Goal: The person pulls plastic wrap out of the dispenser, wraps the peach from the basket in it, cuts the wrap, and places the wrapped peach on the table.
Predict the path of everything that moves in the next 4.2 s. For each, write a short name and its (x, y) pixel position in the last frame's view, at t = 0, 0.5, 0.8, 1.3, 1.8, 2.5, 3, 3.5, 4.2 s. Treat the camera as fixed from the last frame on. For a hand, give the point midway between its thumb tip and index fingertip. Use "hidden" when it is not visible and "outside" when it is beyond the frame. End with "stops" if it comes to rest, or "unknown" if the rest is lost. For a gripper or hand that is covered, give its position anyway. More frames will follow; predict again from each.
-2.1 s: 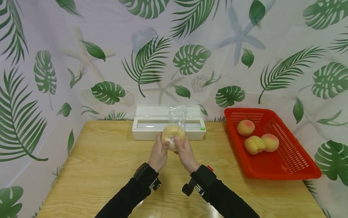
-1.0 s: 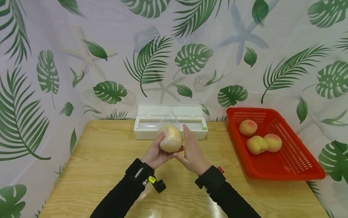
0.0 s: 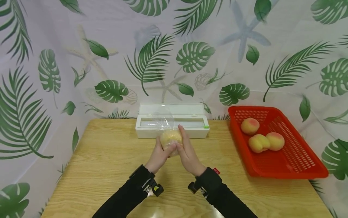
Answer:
peach in clear plastic wrap: (171, 140) (174, 144) (168, 146) (168, 151) (167, 153) (167, 154) (167, 156) (165, 152) (174, 157)
left hand: (178, 136) (181, 143) (176, 143) (174, 148) (173, 150) (174, 152) (173, 153) (175, 151) (182, 152)
right hand: (182, 132) (183, 138) (191, 133) (183, 145) (187, 142) (189, 136) (189, 143) (194, 135) (174, 153)

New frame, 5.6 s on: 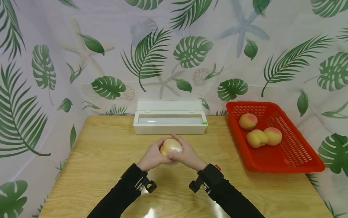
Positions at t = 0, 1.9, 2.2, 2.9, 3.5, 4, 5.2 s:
peach in clear plastic wrap: (171, 148) (174, 141) (170, 142) (170, 146) (172, 151) (175, 138) (168, 151)
left hand: (180, 145) (178, 136) (176, 136) (176, 138) (179, 143) (176, 133) (174, 134)

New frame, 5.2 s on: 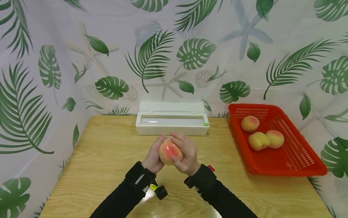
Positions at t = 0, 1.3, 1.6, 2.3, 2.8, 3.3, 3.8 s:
peach in clear plastic wrap: (170, 152) (176, 145) (172, 152) (171, 141) (174, 151) (176, 148) (173, 149)
left hand: (176, 134) (176, 132) (175, 133) (170, 131) (176, 138) (179, 141) (175, 143)
right hand: (177, 144) (188, 132) (183, 141) (185, 129) (184, 137) (187, 133) (182, 146)

